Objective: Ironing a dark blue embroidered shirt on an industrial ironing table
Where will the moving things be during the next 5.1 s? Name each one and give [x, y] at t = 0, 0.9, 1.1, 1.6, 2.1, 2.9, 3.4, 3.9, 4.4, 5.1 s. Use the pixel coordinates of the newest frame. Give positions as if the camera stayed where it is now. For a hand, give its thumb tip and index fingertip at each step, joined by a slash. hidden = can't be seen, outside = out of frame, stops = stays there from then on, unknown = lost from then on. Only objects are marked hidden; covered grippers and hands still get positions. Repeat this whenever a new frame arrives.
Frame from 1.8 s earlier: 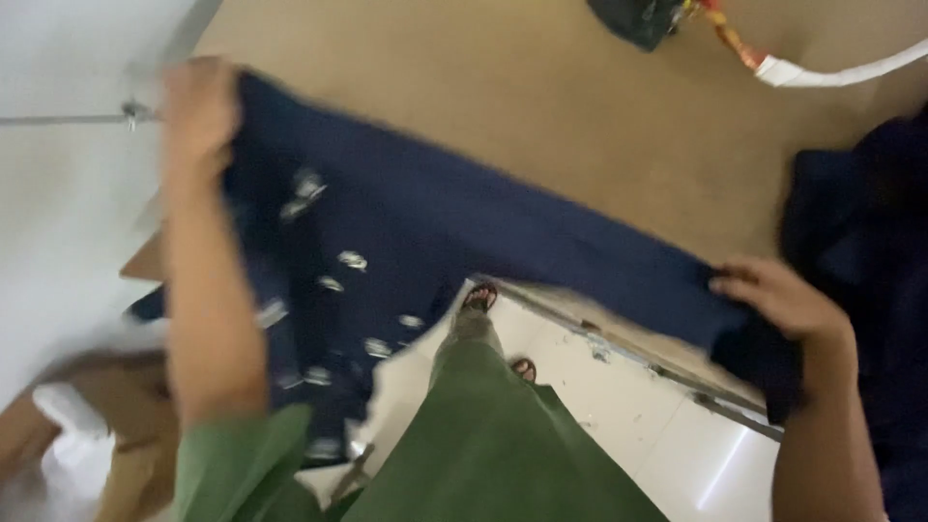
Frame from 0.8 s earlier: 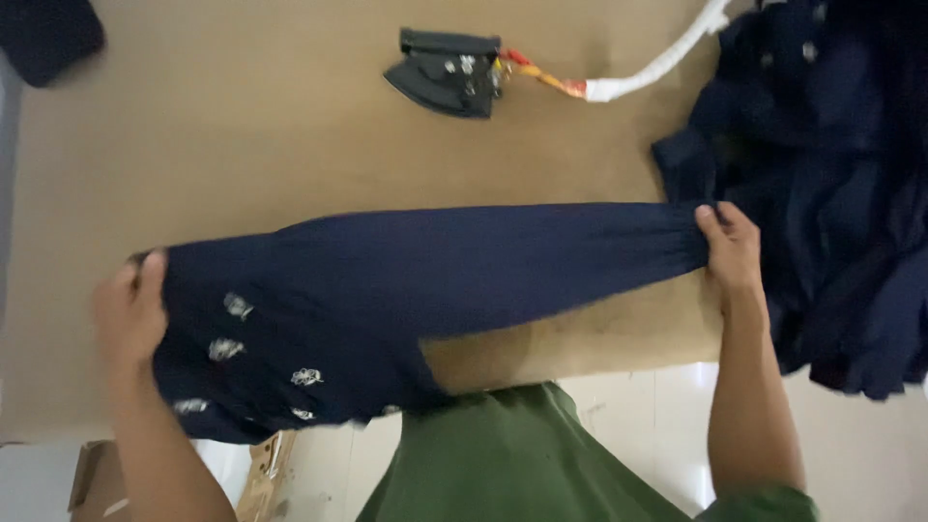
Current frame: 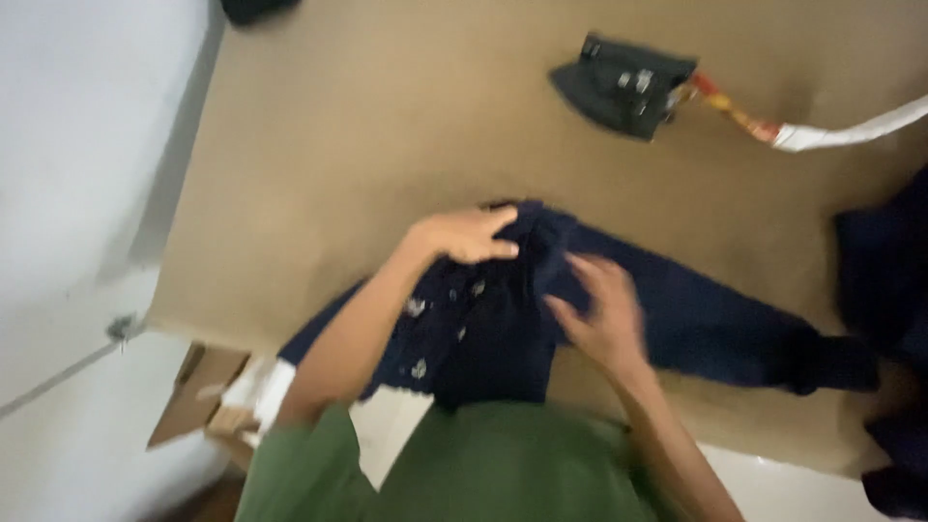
dark blue shirt with white embroidered flowers: [486, 319] [482, 336] [478, 329] [495, 296] [446, 255] [464, 292] [480, 330] [292, 432] [400, 302] [392, 303]
left hand: [520, 250]/[515, 227] [458, 306]/[453, 299] [466, 312]/[456, 279] [464, 258]/[463, 262] unknown
right hand: [546, 300]/[567, 257] [468, 315]/[471, 294] [479, 290]/[486, 272] [400, 402]/[424, 370] [515, 379]/[543, 367] [754, 313]/[759, 320] [689, 330]/[700, 328] [894, 422]/outside [770, 311]/[763, 337] [777, 289]/[772, 311]

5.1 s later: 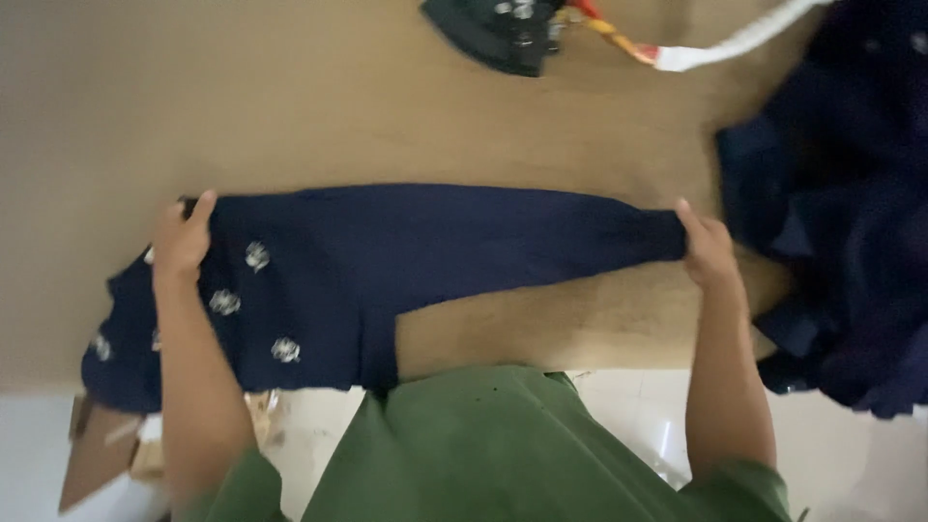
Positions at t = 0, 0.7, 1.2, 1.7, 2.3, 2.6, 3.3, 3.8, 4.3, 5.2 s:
dark blue shirt with white embroidered flowers: [304, 286] [286, 275] [299, 267] [305, 279] [305, 279] [305, 279] [305, 279] [305, 279] [319, 287] [307, 291]
black steam iron with hose: [500, 28] [500, 28] [500, 28] [500, 28] [578, 12] [680, 180] [658, 205] [471, 297] [478, 223] [313, 199]
left hand: [212, 187]/[202, 213] [411, 233]/[379, 196] [606, 233]/[598, 191] [617, 226]/[611, 183] [617, 227]/[615, 181] [616, 230]/[615, 187] [449, 309]/[458, 281] [395, 306]/[392, 273] [226, 203]/[218, 227] [210, 173]/[189, 158]
right hand: [675, 206]/[672, 227] [661, 175]/[672, 196] [659, 179]/[673, 196] [673, 100]/[697, 91] outside [677, 156]/[699, 158] [642, 191]/[666, 179] [433, 309]/[459, 283] [429, 210]/[473, 212] [265, 238]/[301, 197]

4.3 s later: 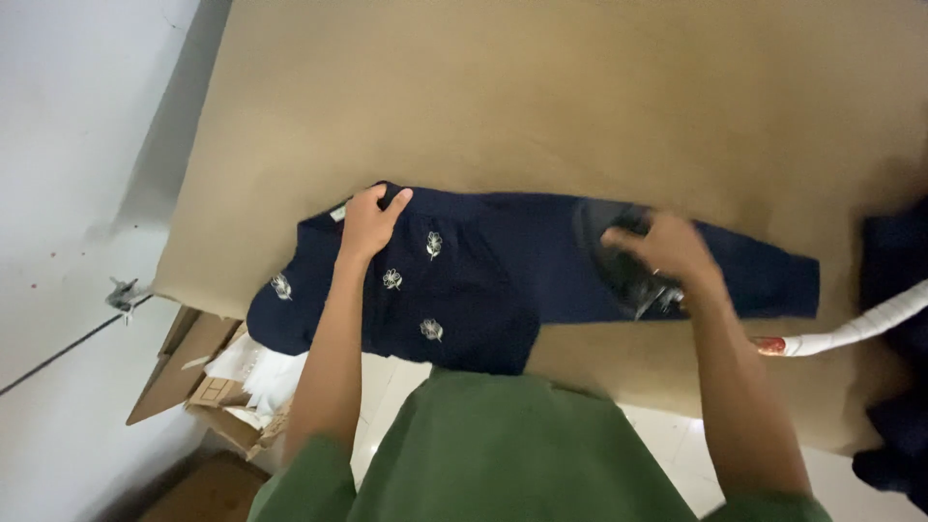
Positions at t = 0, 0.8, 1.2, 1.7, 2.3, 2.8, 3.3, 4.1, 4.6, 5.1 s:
dark blue shirt with white embroidered flowers: [450, 283] [452, 284] [452, 284] [421, 272] [614, 301] [668, 374] outside [760, 339] [740, 330] [794, 303]
black steam iron with hose: [631, 258] [486, 203] [584, 316] [831, 286] [855, 164] [855, 164] [855, 164] [855, 164] [841, 135] [815, 207]
left hand: [407, 190]/[388, 209] [431, 164]/[413, 147] [486, 197]/[476, 169] [326, 258]/[318, 263] [771, 289]/[747, 271] [705, 445]/[672, 380] [512, 380]/[519, 356] [411, 248]/[380, 254] [403, 261]/[377, 281] [464, 215]/[416, 200]
right hand: [597, 237]/[630, 247] [445, 229]/[475, 199] [558, 338]/[587, 327] [831, 248]/[862, 283] [810, 203]/[793, 214] [855, 471]/[882, 461] outside [793, 249]/[810, 251] [814, 93]/[831, 103] [767, 183]/[804, 204]

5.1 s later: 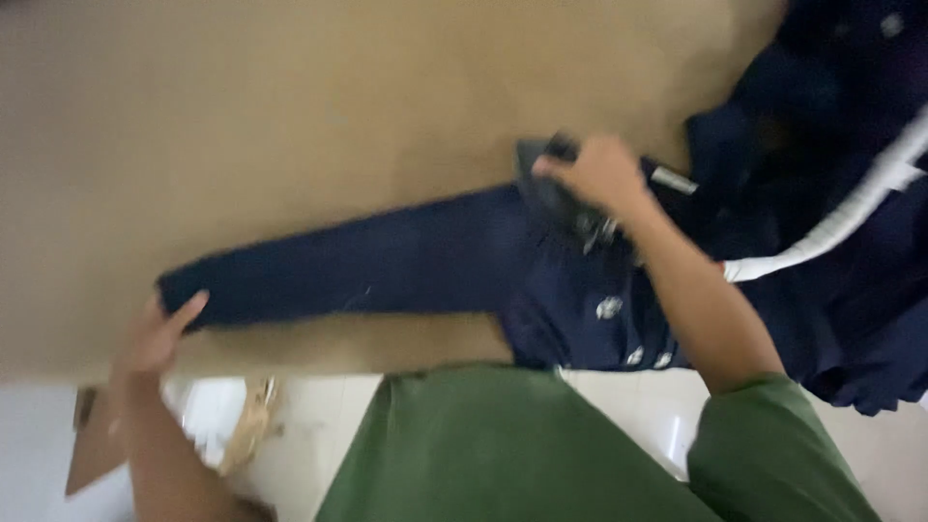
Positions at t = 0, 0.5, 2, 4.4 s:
dark blue shirt with white embroidered flowers: [609, 283] [687, 291] [673, 301] [257, 503]
black steam iron with hose: [566, 191] [540, 294] [503, 194] [463, 94]
left hand: [210, 300]/[172, 291] [315, 213]/[283, 170] [316, 239]/[293, 202] outside
right hand: [537, 167]/[592, 174] [504, 295]/[538, 273] [468, 165]/[510, 179] [712, 335]/[766, 383]

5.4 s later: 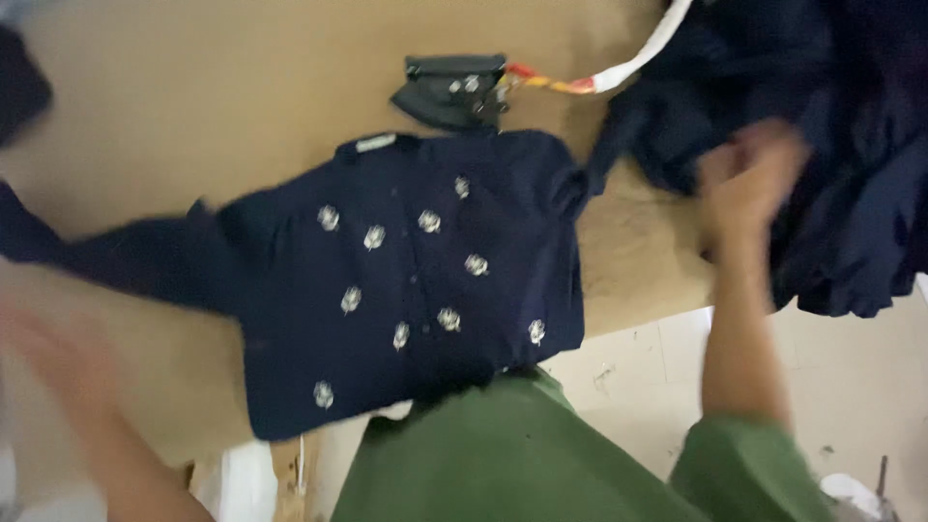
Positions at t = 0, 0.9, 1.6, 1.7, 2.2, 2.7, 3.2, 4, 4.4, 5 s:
dark blue shirt with white embroidered flowers: [413, 276] [417, 280] [414, 269] [412, 261] [396, 236] [404, 257] [386, 247] [395, 268] [401, 270] [401, 281]
black steam iron with hose: [454, 94] [454, 94] [454, 94] [454, 94] [454, 94] [409, 150] [362, 164] [440, 280] [438, 253] [353, 235]
right hand: [709, 168]/[738, 152] [604, 291]/[621, 289] [426, 182]/[411, 163] [418, 178]/[411, 161] [399, 106]/[400, 86] [360, 106]/[409, 113] [305, 149]/[339, 142] [411, 272]/[432, 257] [392, 237]/[423, 224] [292, 231]/[325, 211]

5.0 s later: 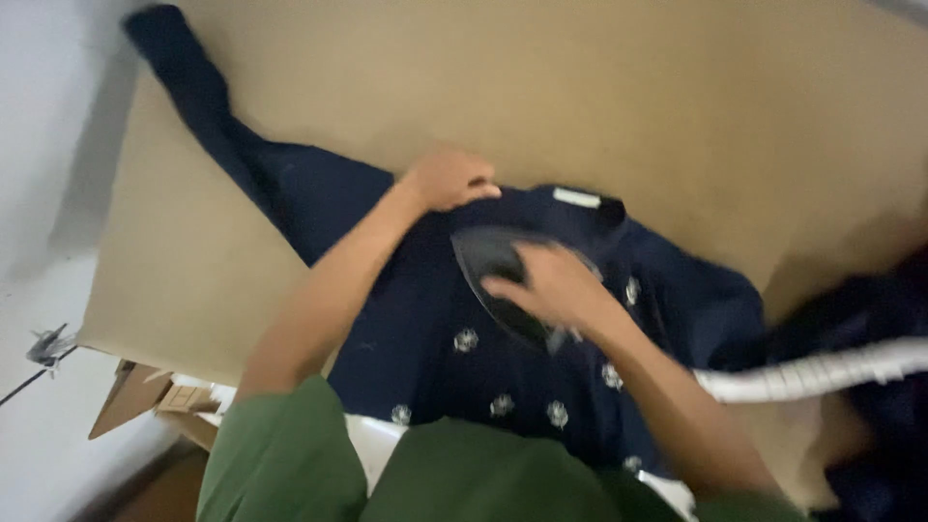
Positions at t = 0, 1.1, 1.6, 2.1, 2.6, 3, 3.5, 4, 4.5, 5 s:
dark blue shirt with white embroidered flowers: [529, 348] [548, 359] [545, 351] [545, 351] [576, 372] [550, 338] [562, 344] [580, 384] [580, 384] [586, 231]
black steam iron with hose: [515, 283] [399, 366] [516, 418] [625, 480] [759, 468] [809, 474] [674, 319] [749, 481] [837, 443] hidden
left hand: [508, 190]/[484, 187] [318, 241]/[311, 236] [398, 375]/[388, 355] [684, 381]/[691, 357] [773, 378]/[778, 344] [680, 260]/[670, 228] [690, 245]/[664, 235] [680, 274]/[671, 255] [473, 265]/[456, 253] [507, 35]/[481, 43]
right hand: [484, 285]/[515, 262] [335, 369]/[364, 345] [491, 416]/[516, 392] [595, 483]/[611, 470] [755, 455]/[764, 437] [801, 455]/[811, 465] [632, 317]/[650, 313] [732, 460]/[743, 452] [784, 383]/[839, 371] [743, 136]/[749, 138]

